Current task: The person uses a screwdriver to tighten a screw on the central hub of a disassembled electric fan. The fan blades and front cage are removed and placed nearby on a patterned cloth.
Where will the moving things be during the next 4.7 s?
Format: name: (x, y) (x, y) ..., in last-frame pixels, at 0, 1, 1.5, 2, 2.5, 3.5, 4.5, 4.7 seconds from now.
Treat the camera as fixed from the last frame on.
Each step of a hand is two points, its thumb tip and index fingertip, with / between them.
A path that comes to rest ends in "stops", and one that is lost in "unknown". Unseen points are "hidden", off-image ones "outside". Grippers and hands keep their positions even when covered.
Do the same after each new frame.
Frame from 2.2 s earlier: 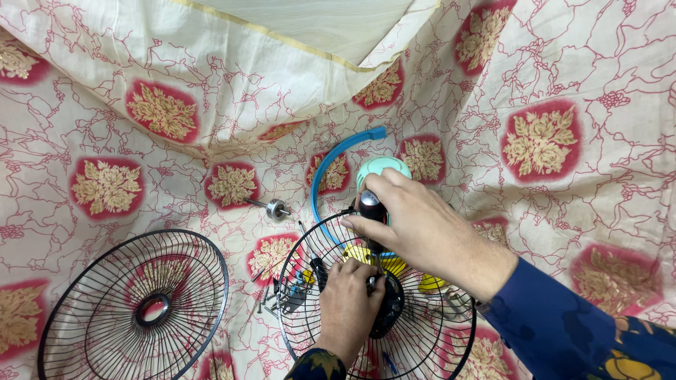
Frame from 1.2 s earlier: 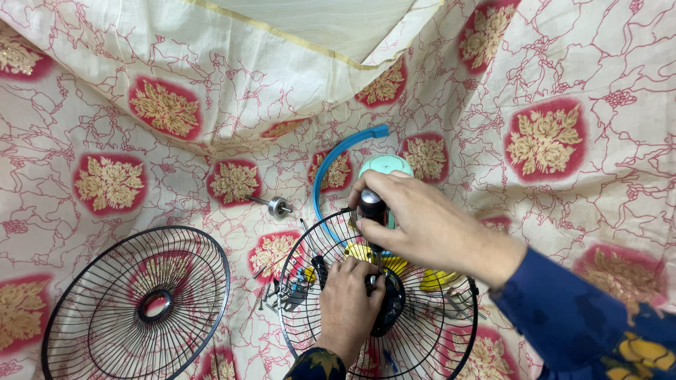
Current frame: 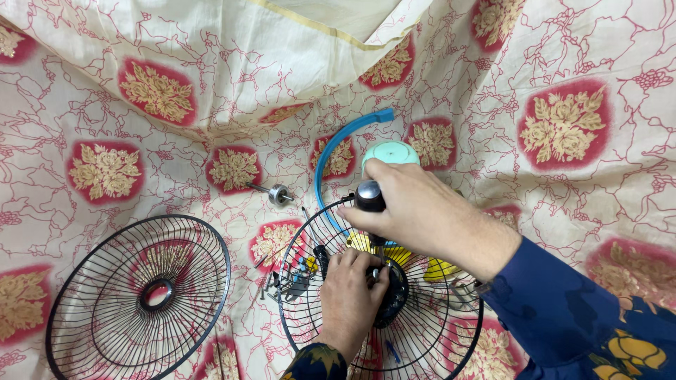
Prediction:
screwdriver with black and red handle: (372, 209) (391, 211) (384, 208) (381, 215) (381, 203) (385, 211) (395, 213) (400, 216)
right hand: (344, 214)/(380, 193) (384, 238)/(368, 216) (360, 214)/(364, 199) (346, 185)/(384, 221) (345, 195)/(375, 193) (363, 222)/(379, 195) (369, 224)/(384, 197) (384, 225)/(383, 196)

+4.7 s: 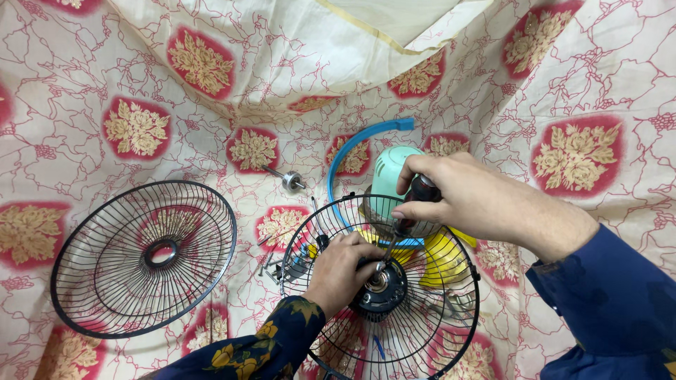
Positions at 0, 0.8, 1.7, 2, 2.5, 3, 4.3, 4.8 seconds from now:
screwdriver with black and red handle: (411, 209) (398, 213) (436, 242) (418, 246) (418, 247) (416, 257) (416, 261) (413, 251)
left hand: (376, 267)/(380, 255) (381, 268)/(378, 259) (364, 294)/(376, 259) (370, 311)/(375, 259) (369, 315)/(378, 264) (367, 315)/(378, 264) (368, 301)/(374, 263) (371, 304)/(366, 281)
right hand: (395, 214)/(398, 189) (396, 235)/(373, 211) (428, 239)/(448, 215) (405, 249)/(424, 223) (407, 252)/(422, 230) (421, 281)/(413, 254) (406, 282)/(391, 240) (407, 278)/(396, 238)

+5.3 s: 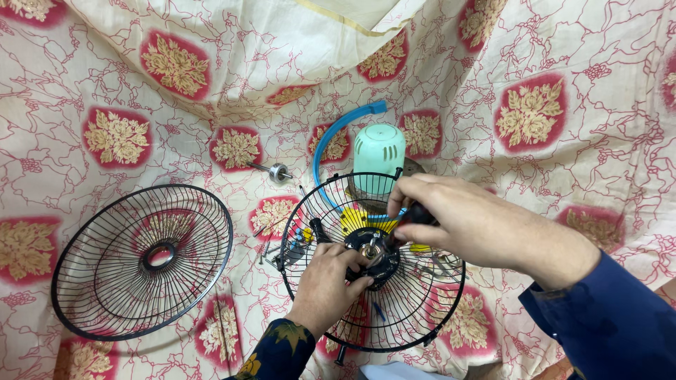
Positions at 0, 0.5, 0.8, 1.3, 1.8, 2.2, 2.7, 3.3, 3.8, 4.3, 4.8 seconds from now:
screwdriver with black and red handle: (407, 224) (405, 225) (401, 236) (406, 233) (406, 226) (406, 223) (402, 227) (403, 228) (406, 223) (402, 229) (456, 193)
right hand: (397, 240)/(396, 210) (391, 232)/(398, 214) (382, 262)/(375, 215) (401, 254)/(383, 220) (397, 245)/(385, 211) (395, 227)/(411, 206) (379, 251)/(382, 211) (405, 252)/(391, 220) (388, 217)/(411, 202) (392, 251)/(383, 215) (485, 185)/(475, 176)

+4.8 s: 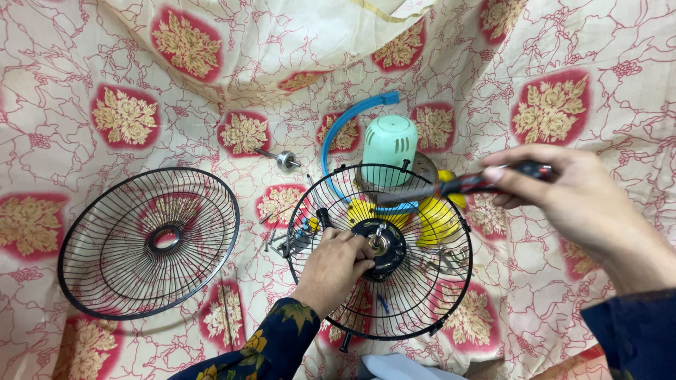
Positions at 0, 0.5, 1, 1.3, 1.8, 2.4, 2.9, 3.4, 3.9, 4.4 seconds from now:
screwdriver with black and red handle: (466, 184) (419, 226) (405, 230) (401, 229) (413, 227) (437, 209) (420, 215) (424, 211) (411, 211) (417, 207)
left hand: (370, 267)/(363, 257) (369, 269)/(365, 258) (367, 265)/(367, 259) (367, 262)/(368, 259) (368, 268)/(362, 258) (368, 270)/(360, 232) (372, 271)/(365, 255) stops
right hand: (496, 176)/(487, 167) (449, 238)/(439, 244) (403, 242)/(393, 239) (403, 241)/(392, 239) (414, 239)/(404, 235) (440, 213)/(454, 199) (405, 221)/(424, 201) (405, 223)/(420, 201) (404, 223)/(405, 193) (404, 211)/(408, 181)

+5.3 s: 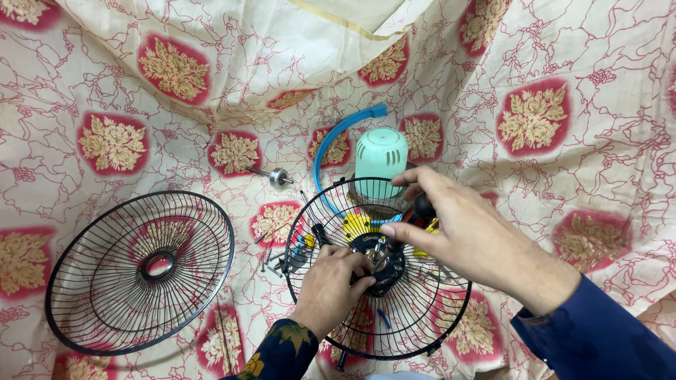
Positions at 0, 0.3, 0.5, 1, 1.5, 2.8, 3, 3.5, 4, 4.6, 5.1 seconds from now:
screwdriver with black and red handle: (413, 218) (416, 218) (412, 223) (405, 223) (412, 218) (414, 221) (417, 219) (407, 219) (410, 220) (419, 217) (464, 170)
right hand: (393, 230)/(401, 184) (401, 227)/(404, 195) (401, 241)/(385, 200) (396, 241)/(379, 201) (396, 230)/(398, 193) (401, 241)/(385, 195) (396, 227)/(405, 182) (388, 237)/(394, 186) (398, 236)/(390, 189) (409, 226)/(405, 195) (498, 174)/(489, 178)

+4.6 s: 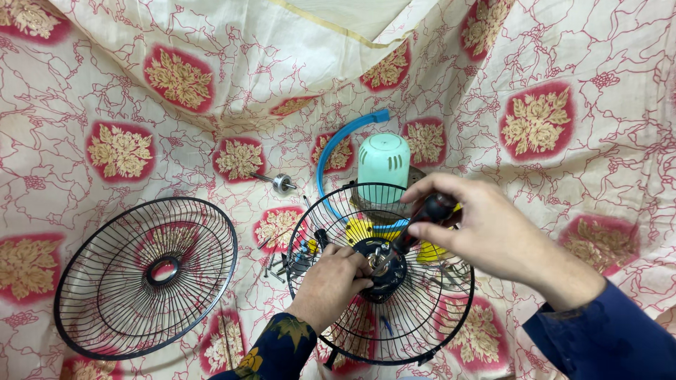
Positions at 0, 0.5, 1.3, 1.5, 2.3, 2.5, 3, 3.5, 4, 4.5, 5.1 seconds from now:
screwdriver with black and red handle: (420, 220) (465, 172) (420, 264) (425, 264) (512, 231) (518, 244) (492, 257) (487, 258) (466, 207) (391, 221) (386, 231)
left hand: (368, 286)/(363, 274) (373, 285)/(358, 271) (377, 278)/(361, 273) (376, 273)/(361, 270) (361, 250)/(363, 234) (351, 252)/(362, 234) (385, 265)/(374, 236) (387, 265)/(378, 250) (383, 261)/(378, 251) (383, 264)/(376, 248) (380, 263)/(372, 248)
right hand: (411, 229)/(407, 198) (499, 176)/(491, 180) (413, 283)/(405, 266) (416, 277)/(409, 265) (470, 251)/(489, 247) (487, 261)/(503, 258) (478, 284)/(486, 278) (475, 284)/(482, 277) (442, 237)/(457, 234) (388, 246)/(395, 240) (388, 247)/(396, 237)

